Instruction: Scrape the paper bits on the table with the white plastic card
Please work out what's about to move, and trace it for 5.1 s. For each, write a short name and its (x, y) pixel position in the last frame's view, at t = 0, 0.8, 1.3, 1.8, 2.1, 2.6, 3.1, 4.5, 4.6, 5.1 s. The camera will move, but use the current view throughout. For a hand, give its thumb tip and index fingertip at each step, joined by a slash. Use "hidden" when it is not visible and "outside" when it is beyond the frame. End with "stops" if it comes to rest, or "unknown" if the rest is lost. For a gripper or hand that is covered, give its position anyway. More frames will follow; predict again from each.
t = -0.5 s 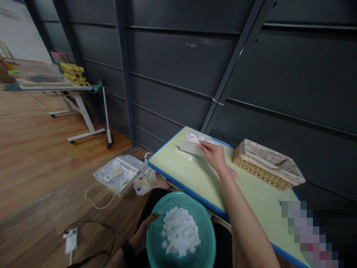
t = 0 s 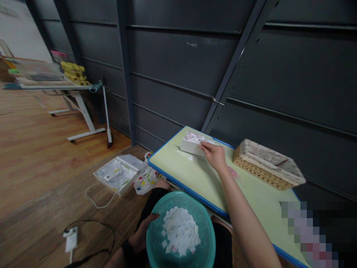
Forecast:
white plastic card: (192, 148) (207, 154) (201, 159) (200, 165) (195, 175) (194, 173) (194, 151) (203, 149) (202, 150) (197, 151)
teal plastic colander: (181, 232) (179, 230) (174, 216) (172, 217) (173, 218) (173, 220) (173, 221) stops
pile of paper bits: (194, 138) (201, 142) (201, 142) (201, 142) (201, 142) (201, 142) (201, 142) (194, 142) stops
left hand: (159, 215)/(166, 218) (158, 211)/(165, 212) (152, 200)/(156, 200) (150, 199)/(152, 202) (150, 199)/(151, 203) stops
right hand: (201, 146)/(198, 144) (215, 150)/(214, 149) (208, 155)/(211, 156) (206, 160)/(211, 160) (204, 170)/(207, 168) (203, 166)/(203, 165) (203, 148)/(201, 145) (212, 146)/(210, 142) (211, 147)/(209, 144) (206, 147)/(203, 145)

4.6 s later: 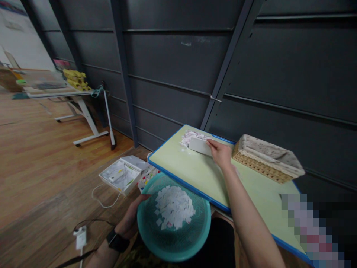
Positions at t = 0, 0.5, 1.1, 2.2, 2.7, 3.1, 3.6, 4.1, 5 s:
white plastic card: (200, 147) (196, 148) (206, 151) (197, 147) (199, 144) (200, 145) (202, 145) (209, 146) (213, 154)
right hand: (209, 143)/(207, 140) (204, 144)/(202, 142) (214, 144)/(213, 144) (209, 143)/(207, 145) (206, 144)/(207, 140) (209, 144)/(208, 141) (211, 145)/(209, 140) (217, 143)/(218, 140) (223, 144)/(220, 145)

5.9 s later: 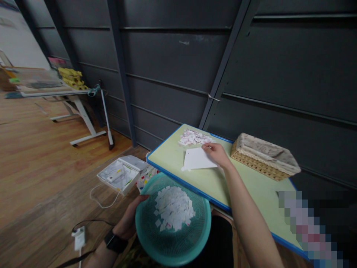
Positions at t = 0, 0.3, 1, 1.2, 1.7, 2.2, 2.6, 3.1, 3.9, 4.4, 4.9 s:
white plastic card: (199, 159) (203, 158) (194, 162) (197, 158) (196, 157) (199, 142) (194, 143) (195, 143) (191, 141) (191, 141) (203, 145)
right hand: (204, 147)/(202, 149) (206, 146)/(204, 148) (198, 150)/(196, 152) (200, 148)/(200, 150) (202, 145)/(201, 147) (206, 142)/(207, 138) (200, 143)/(200, 139) (201, 142)/(201, 137) (199, 140)/(198, 136) (195, 139)/(195, 135) (209, 138)/(207, 136)

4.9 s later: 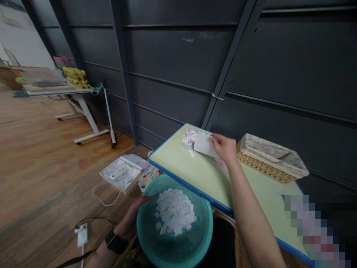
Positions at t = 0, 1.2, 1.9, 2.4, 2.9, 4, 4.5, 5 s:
white plastic card: (205, 145) (206, 152) (206, 154) (208, 157) (193, 166) (197, 141) (192, 140) (202, 140)
right hand: (212, 138)/(210, 136) (211, 143)/(212, 143) (212, 148)/(216, 147) (213, 153)/(219, 152) (198, 160)/(203, 158) (205, 140)/(205, 137) (198, 140)/(198, 137) (210, 137)/(210, 135)

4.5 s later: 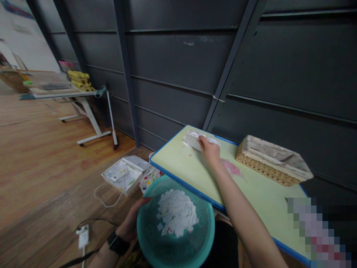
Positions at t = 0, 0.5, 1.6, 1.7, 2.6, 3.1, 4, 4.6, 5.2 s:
white plastic card: (194, 141) (204, 142) (202, 144) (201, 144) (200, 146) (202, 144) (200, 147) (211, 151) (218, 152)
right hand: (199, 141)/(199, 139) (211, 139)/(211, 136) (209, 140)/(209, 139) (208, 141)/(208, 139) (207, 141)/(207, 139) (210, 139)/(209, 138) (207, 141)/(206, 140) (219, 141)/(217, 141) (225, 143)/(223, 144)

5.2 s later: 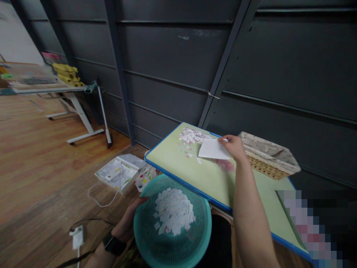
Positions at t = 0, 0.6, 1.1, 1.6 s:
white plastic card: (214, 149) (215, 152) (212, 154) (203, 174)
right hand: (220, 140)/(218, 141) (219, 142)/(219, 143) (220, 155)/(222, 156) (218, 186)/(213, 183)

